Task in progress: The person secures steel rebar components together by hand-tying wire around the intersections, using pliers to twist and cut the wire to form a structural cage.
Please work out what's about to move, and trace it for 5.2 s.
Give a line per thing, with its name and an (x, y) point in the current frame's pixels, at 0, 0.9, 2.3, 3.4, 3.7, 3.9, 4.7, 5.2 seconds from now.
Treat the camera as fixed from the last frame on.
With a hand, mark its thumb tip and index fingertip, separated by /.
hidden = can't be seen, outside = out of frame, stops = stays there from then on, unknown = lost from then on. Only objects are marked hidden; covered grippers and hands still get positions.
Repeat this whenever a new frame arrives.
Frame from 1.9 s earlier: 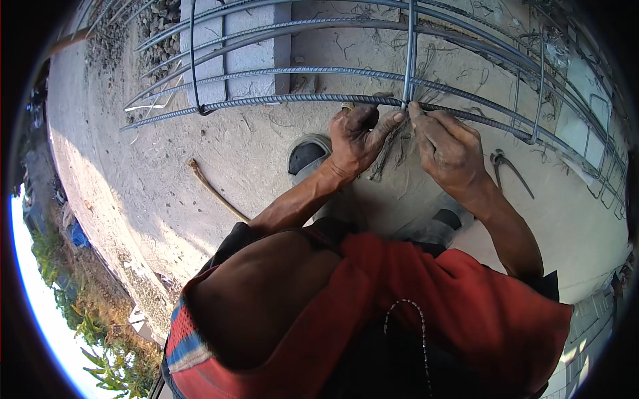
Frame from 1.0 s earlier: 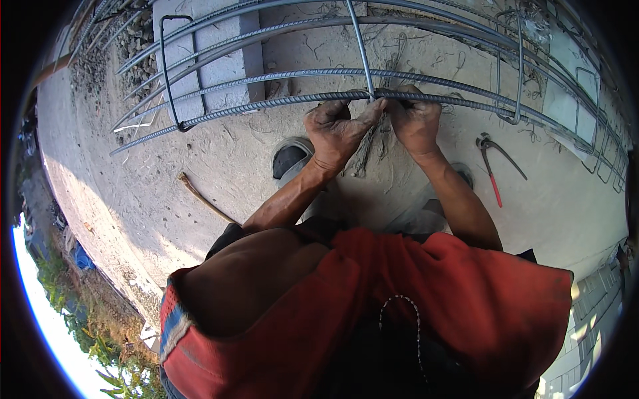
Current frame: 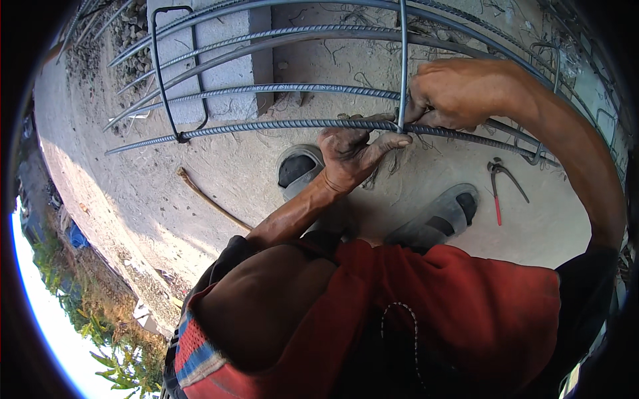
thin steel tie wire: (407, 124) (414, 117) (392, 148) (381, 155) (381, 166) (388, 163) (394, 144) (396, 133)
left hand: (399, 143)/(380, 128) (404, 140)/(372, 151) (386, 167)/(392, 177) (382, 177)/(390, 171) (384, 174)/(385, 180) (379, 170)/(382, 177) (410, 142)/(413, 126) (415, 86)/(364, 87)
right hand: (424, 124)/(417, 113) (430, 112)/(427, 94) (402, 189)/(404, 158) (399, 199)/(375, 184) (398, 186)/(392, 175) (400, 170)/(399, 155) (382, 165)/(381, 168) (423, 159)/(417, 136)

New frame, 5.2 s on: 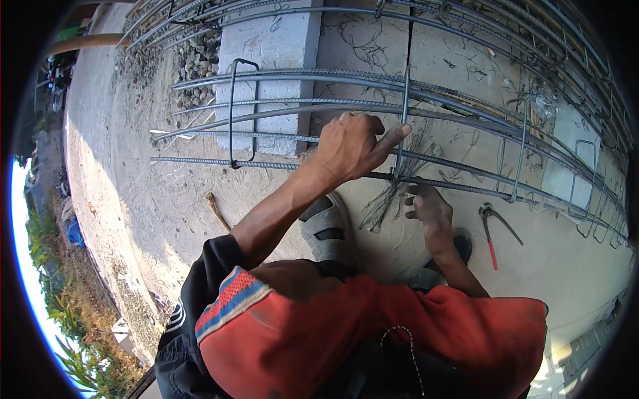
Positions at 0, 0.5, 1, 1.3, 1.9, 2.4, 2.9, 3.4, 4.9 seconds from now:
steel pincers with one red handle: (494, 226) (494, 226) (494, 226) (492, 225) (502, 236) (414, 209) (387, 207) (421, 205) (420, 252)
left hand: (405, 139)/(371, 143) (402, 138)/(380, 138) (404, 142)/(384, 135) (400, 136)/(384, 141) (409, 142)/(392, 136) (418, 138)/(400, 124) (424, 147)/(408, 136) (417, 146)/(403, 128) (413, 141)/(400, 130)
right hand: (416, 199)/(412, 184) (385, 185)/(383, 163) (445, 230)/(464, 207) (484, 240)/(502, 223) (492, 244)/(496, 236) (425, 227)/(416, 218) (409, 200)/(401, 180) (442, 224)/(449, 210) (424, 265)/(418, 243)

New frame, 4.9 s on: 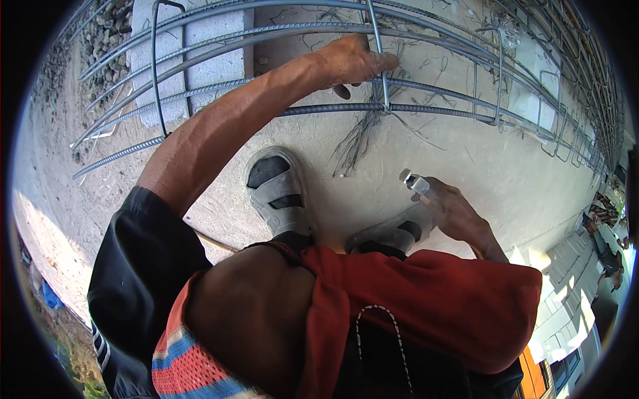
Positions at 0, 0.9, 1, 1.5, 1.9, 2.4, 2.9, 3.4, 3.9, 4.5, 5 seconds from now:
steel pincers with one red handle: (419, 187) (432, 169) (427, 163) (419, 163) (413, 159) (424, 162) (434, 160) (434, 162) (429, 168) (444, 159) (434, 168)
thin steel tie wire: (401, 122) (389, 114) (385, 109) (387, 110) (387, 111) (392, 110) (394, 114) (387, 114) (380, 110) (400, 113) (391, 112)
left hand: (402, 63)/(372, 56) (403, 70)/(377, 82) (404, 75)/(377, 90) (402, 78)/(379, 78) (411, 72)/(382, 85) (412, 67)/(387, 80) (414, 68)/(391, 80) (413, 67)/(399, 79) (399, 76)/(398, 78) (405, 74)/(398, 78) (395, 76)/(393, 77)
right hand: (423, 201)/(411, 178) (441, 196)/(421, 196) (437, 190)/(420, 196) (426, 178)/(419, 211) (438, 161)/(414, 198) (446, 162)/(424, 208) (448, 203)/(466, 161) (440, 170)/(446, 190) (429, 243)/(436, 205) (456, 199)/(469, 176) (436, 243)/(454, 191)

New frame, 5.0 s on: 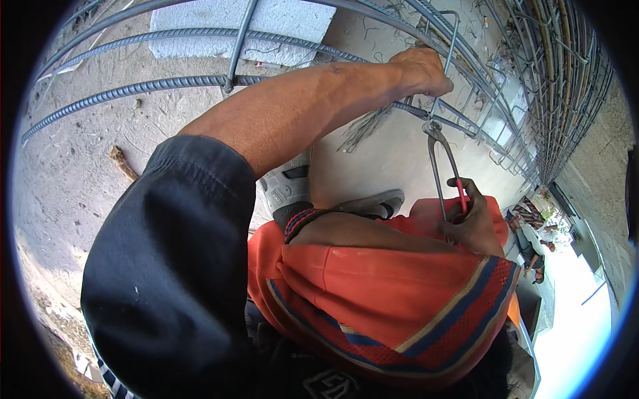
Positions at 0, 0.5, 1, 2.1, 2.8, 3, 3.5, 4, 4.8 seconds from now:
steel pincers with one red handle: (445, 170) (452, 172) (459, 167) (447, 169) (455, 165) (461, 167) (451, 162) (448, 166) (469, 160)
left hand: (435, 90)/(426, 86) (434, 93)/(429, 86) (448, 89)/(430, 86) (444, 90)/(424, 85) (443, 89)/(423, 83) (452, 92)/(432, 86) (445, 89)/(426, 84) (428, 88)/(423, 82) (445, 89)/(423, 82)
right hand: (438, 224)/(448, 187) (467, 194)/(440, 197) (470, 202)/(487, 169) (468, 194)/(440, 192) (466, 205)/(484, 162) (470, 206)/(484, 168) (461, 195)/(484, 168) (464, 177)/(460, 218) (481, 170)/(454, 189)

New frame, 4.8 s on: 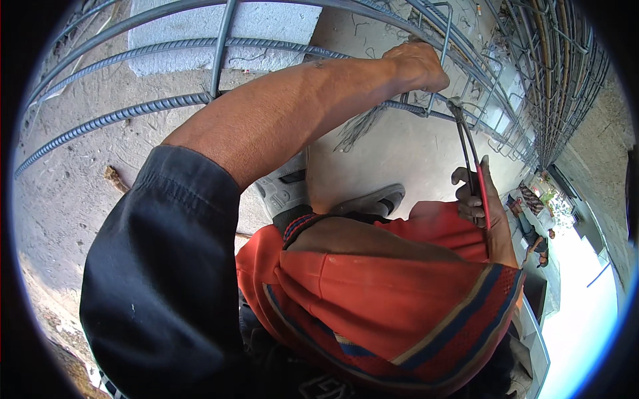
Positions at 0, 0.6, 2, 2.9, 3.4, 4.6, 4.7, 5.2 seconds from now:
steel pincers with one red handle: (470, 155) (481, 175) (451, 143) stops
rectangular steel stirrup: hidden (509, 121) (509, 121) (509, 118) (513, 124) (522, 131) (522, 134) (520, 139)
left hand: (442, 83)/(419, 76) (442, 85)/(412, 71) (458, 138)/(460, 118) (463, 131)/(453, 122) (509, 110)/(507, 95) (492, 102)/(489, 86) (498, 102)/(503, 86) (499, 129)/(489, 127)
right hand: (482, 164)/(455, 185) (495, 185)/(487, 186) (449, 147)/(456, 139) (503, 141)/(501, 141) (513, 126)/(502, 132) (511, 130)/(500, 134) (513, 132)/(501, 133) (461, 160)/(466, 156)

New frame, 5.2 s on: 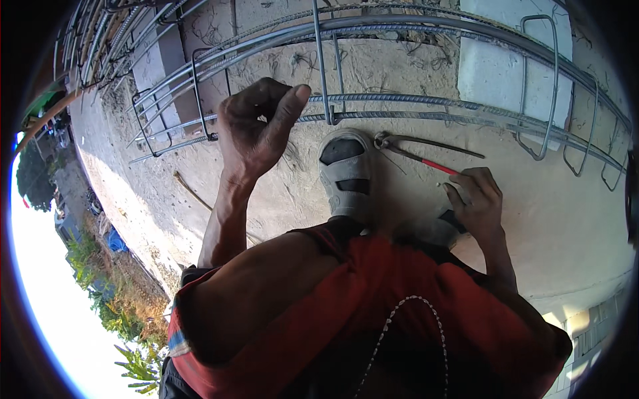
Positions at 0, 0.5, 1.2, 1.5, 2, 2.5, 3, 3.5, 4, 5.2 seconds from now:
thin steel tie wire: hidden hidden (279, 199) (334, 202) (376, 176) (422, 170) (469, 183) (445, 194) (452, 221) (455, 191)
left hand: (311, 89)/(303, 99) (297, 129)/(277, 128) (258, 213)/(260, 214) (303, 202)/(305, 201) (314, 181)/(319, 176) (393, 188)/(393, 196) (355, 183)/(355, 155) (398, 201)/(416, 193) (390, 188)/(413, 177) (414, 190)/(420, 179)
right hand: (457, 187)/(465, 180) (459, 162)/(461, 156) (392, 200)/(388, 186) (372, 216)/(363, 193) (430, 181)/(429, 166) (456, 170)/(456, 150) (485, 197)/(487, 179) (471, 212)/(470, 199) (491, 245)/(495, 272) (510, 222)/(497, 199)

